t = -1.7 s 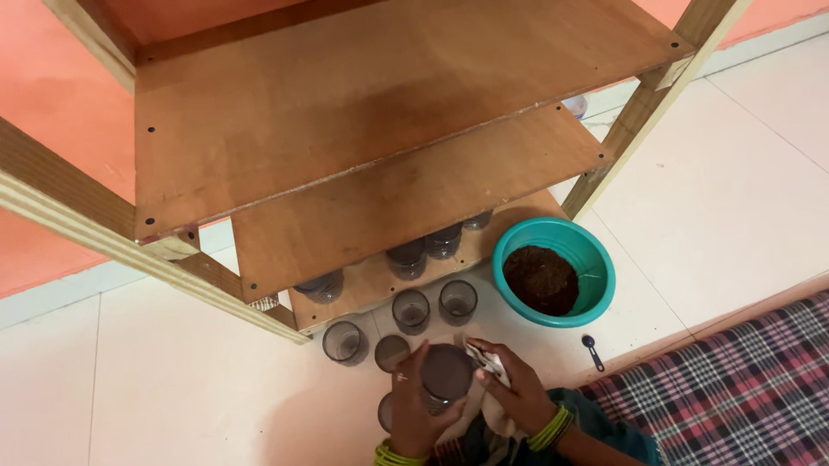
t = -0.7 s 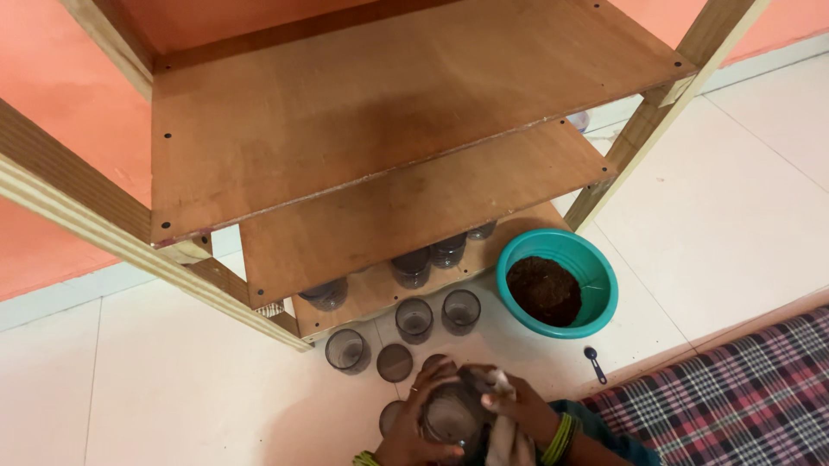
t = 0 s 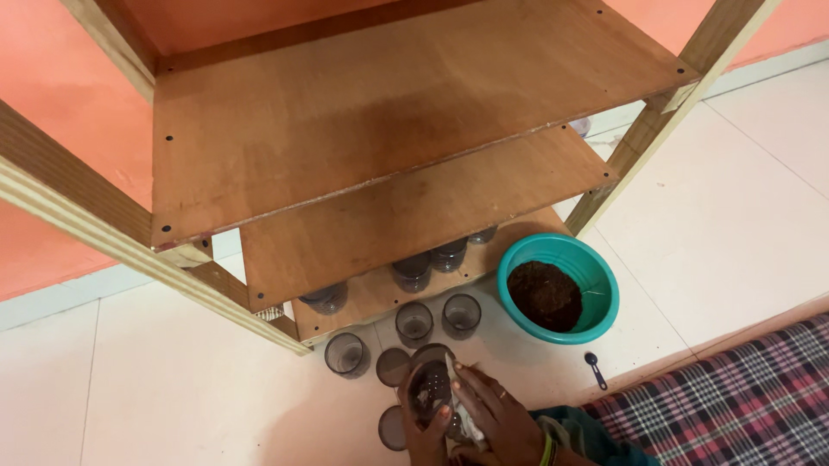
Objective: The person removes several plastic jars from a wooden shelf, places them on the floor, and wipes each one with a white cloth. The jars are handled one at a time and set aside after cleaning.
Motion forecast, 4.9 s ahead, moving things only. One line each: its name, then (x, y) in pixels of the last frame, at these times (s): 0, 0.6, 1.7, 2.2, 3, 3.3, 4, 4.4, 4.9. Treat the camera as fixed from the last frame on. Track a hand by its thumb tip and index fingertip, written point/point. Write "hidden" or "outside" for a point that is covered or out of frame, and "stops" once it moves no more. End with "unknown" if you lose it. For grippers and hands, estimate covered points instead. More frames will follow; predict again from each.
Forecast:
white cloth: (464, 414) (475, 416) (508, 401) (473, 413) (493, 425) (503, 416) (478, 411) (491, 441) (497, 423)
smoky textured plastic jar: (434, 393) (445, 394) (479, 368) (441, 390) (449, 396) (435, 384) (456, 393) (455, 385) (428, 375)
left hand: (444, 409)/(421, 369) (460, 395)/(428, 366) (438, 409)/(433, 395) (455, 407)/(432, 363) (441, 411)/(439, 368) (457, 405)/(421, 351) (467, 418)/(458, 364) (470, 402)/(457, 363) (448, 391)/(409, 352)
right hand: (455, 443)/(457, 379) (462, 434)/(462, 371) (483, 396)/(495, 335) (456, 433)/(462, 363) (476, 420)/(462, 366) (506, 371)/(489, 354) (479, 427)/(473, 417) (467, 401)/(467, 404) (485, 387)/(476, 376)

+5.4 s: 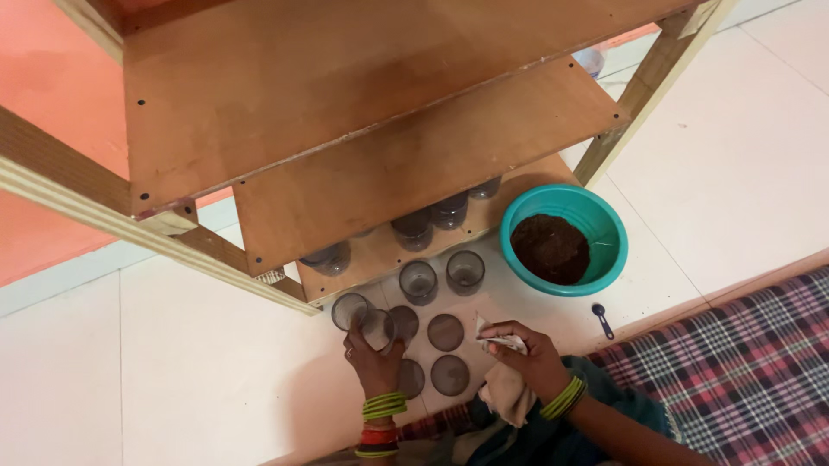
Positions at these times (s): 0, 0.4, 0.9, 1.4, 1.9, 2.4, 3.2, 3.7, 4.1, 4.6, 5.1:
white cloth: (506, 382) (508, 379) (510, 377) (516, 379) (513, 363) (480, 345) (492, 366) (501, 378) (479, 344) (501, 369) (486, 351)
smoky textured plastic jar: (413, 232) (413, 232) (413, 232) (414, 233) (409, 268) (458, 346) (459, 346) (462, 357) (459, 344) (452, 346) (467, 355)
round dark jar lid: (411, 221) (411, 221) (411, 221) (412, 224) (399, 262) (441, 333) (445, 330) (444, 341) (447, 331) (444, 330) (453, 352)
left hand: (403, 338)/(354, 313) (387, 353)/(358, 325) (396, 340)/(355, 313) (438, 236)/(380, 213) (424, 276)/(383, 252) (456, 354)/(438, 314) (451, 344)/(437, 316) (454, 365)/(440, 318) (462, 348)/(443, 317) (454, 356)/(434, 315) (489, 372)/(461, 323)
right hand: (495, 345)/(486, 336) (496, 344)/(488, 335) (496, 347)/(489, 328) (501, 357)/(496, 338) (506, 341)/(496, 316) (482, 354)/(457, 327) (468, 377)/(473, 311) (475, 387)/(467, 319) (467, 377)/(468, 316) (481, 350)/(477, 316) (472, 379)/(472, 315)

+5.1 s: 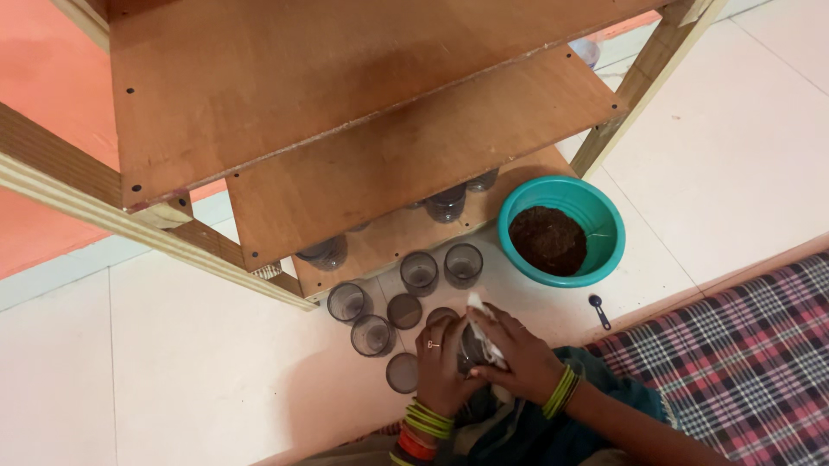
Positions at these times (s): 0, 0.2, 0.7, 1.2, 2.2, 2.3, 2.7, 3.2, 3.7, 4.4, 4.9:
white cloth: (488, 343) (492, 344) (513, 377) (510, 358) (487, 353) (490, 360) (511, 397) (508, 391) (514, 398) (512, 399) (490, 365)
round dark jar lid: (455, 344) (457, 344) (454, 328) (451, 312) (450, 306) (452, 308) (456, 307) (458, 308) (454, 307) stops
left hand: (491, 364)/(463, 315) (491, 365)/(461, 315) (485, 390)/(467, 323) (475, 366)/(441, 310) (474, 367)/(453, 313) (475, 367)/(455, 317) (484, 368)/(457, 317) (485, 357)/(463, 321) (478, 354)/(457, 319) (473, 346)/(457, 324) (479, 364)/(455, 323)
right hand: (474, 371)/(474, 307) (474, 367)/(477, 304) (494, 339)/(481, 314) (512, 318)/(503, 294) (491, 371)/(477, 358) (486, 376)/(478, 362) (481, 374)/(482, 366) (483, 348)/(479, 349) (482, 369)/(478, 356) (478, 374)/(482, 362) (481, 379)/(477, 364)

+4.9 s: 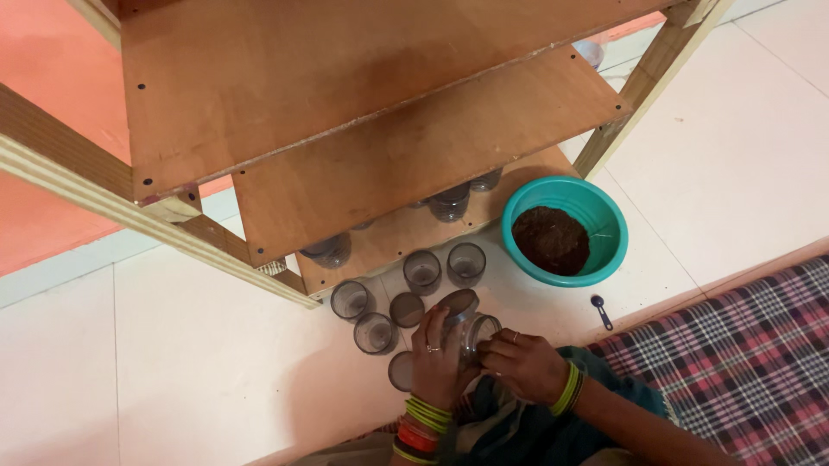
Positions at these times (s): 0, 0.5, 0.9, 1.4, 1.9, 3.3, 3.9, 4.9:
white cloth: (495, 362) (518, 394) (517, 397) (512, 391) (494, 357) hidden (529, 398) (600, 345)
smoky textured plastic jar: (475, 339) (478, 337) (481, 337) (478, 337) (476, 336) (503, 291) stops
round dark jar lid: (457, 308) (461, 308) (463, 308) (462, 307) (460, 307) (464, 334) (487, 333) (487, 333)
smoky textured plastic jar: (449, 205) (449, 205) (449, 205) (449, 205) (449, 205) (449, 205) (449, 205) (468, 207)
round dark jar lid: (449, 194) (449, 194) (449, 194) (449, 194) (449, 194) (449, 194) (449, 194) (467, 198)
left hand: (484, 361)/(461, 320) (486, 359)/(468, 322) (481, 351)/(467, 326) (485, 360)/(469, 322) (484, 361)/(467, 320) (480, 356)/(460, 323) (460, 322)/(450, 302) (480, 223)/(462, 188)
right hand: (486, 376)/(482, 361) (484, 373)/(492, 364) (484, 368)/(484, 358) (487, 376)/(488, 364) (491, 377)/(484, 363) (499, 344)/(488, 330) (496, 376)/(491, 367) (579, 317)/(572, 302)

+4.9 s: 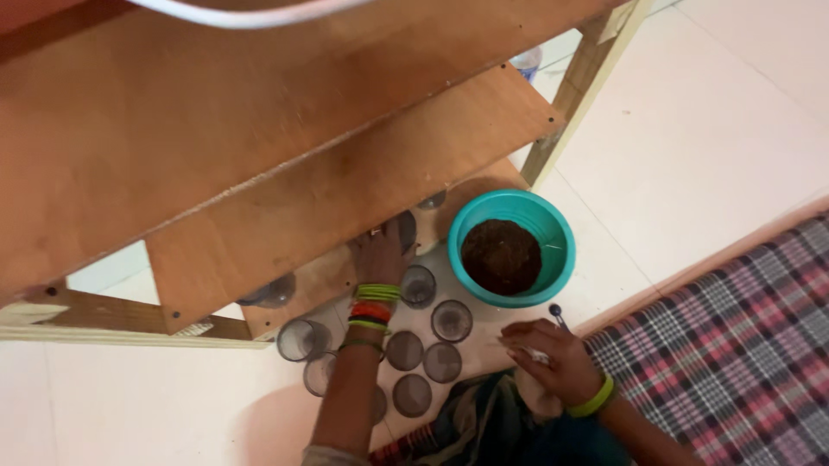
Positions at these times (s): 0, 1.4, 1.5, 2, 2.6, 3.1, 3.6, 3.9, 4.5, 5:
white cloth: (535, 382) (436, 384) (436, 383) (453, 382) (471, 366) (473, 365) (449, 392) (452, 386) (454, 387) (418, 370)
smoky textured plastic jar: (398, 234) (415, 384) (416, 384) (425, 364) (445, 340) (446, 338) (416, 362) (408, 361) (421, 382) (394, 379)
round dark jar lid: (396, 225) (395, 369) (396, 369) (372, 359) (394, 353) (396, 332) (381, 333) stops
left hand: (414, 250)/(391, 213) (411, 378)/(399, 347) (410, 377)/(399, 348) (343, 356)/(376, 338) (382, 357)/(383, 348) (373, 355)/(375, 337) (425, 386)/(404, 337) (424, 385)/(389, 333) (426, 404)/(415, 347) (406, 392)/(386, 334)
right hand: (514, 352)/(507, 336) (423, 420)/(422, 342) (425, 419)/(423, 341) (427, 400)/(440, 325) (444, 370)/(468, 301) (447, 367)/(474, 300) (431, 391)/(438, 327) (451, 359)/(452, 316) (458, 358)/(453, 320) (421, 417)/(419, 360)

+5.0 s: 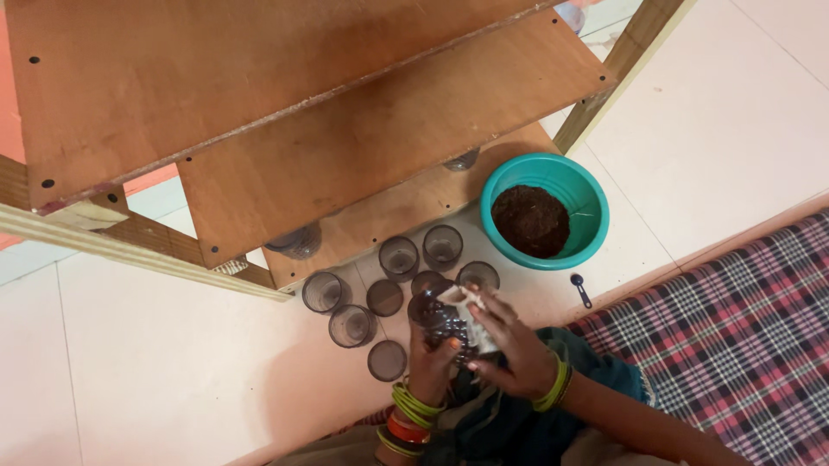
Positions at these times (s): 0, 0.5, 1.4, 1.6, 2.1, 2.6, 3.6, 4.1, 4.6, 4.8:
white cloth: (471, 317) (476, 317) (479, 320) (489, 333) (486, 326) (478, 317) (495, 360) (486, 355) (493, 361) (492, 363)
smoky textured plastic jar: (447, 325) (446, 327) (452, 324) (454, 327) (454, 324) (449, 318) (462, 321) stops
left hand: (458, 338)/(433, 286) (456, 336)/(435, 294) (461, 328)/(440, 290) (459, 341)/(443, 293) (465, 333)/(451, 296) (465, 334)/(434, 285) (468, 338)/(453, 300) (476, 344)/(454, 300) (477, 344)/(466, 303) (470, 336)/(464, 303)
right hand: (473, 361)/(473, 307) (482, 328)/(469, 299) (465, 360)/(468, 289) (467, 367)/(473, 286) (467, 359)/(475, 287) (483, 329)/(466, 306) (474, 356)/(475, 344) (486, 366)/(474, 348) (478, 362)/(472, 343) (474, 365)/(470, 347)

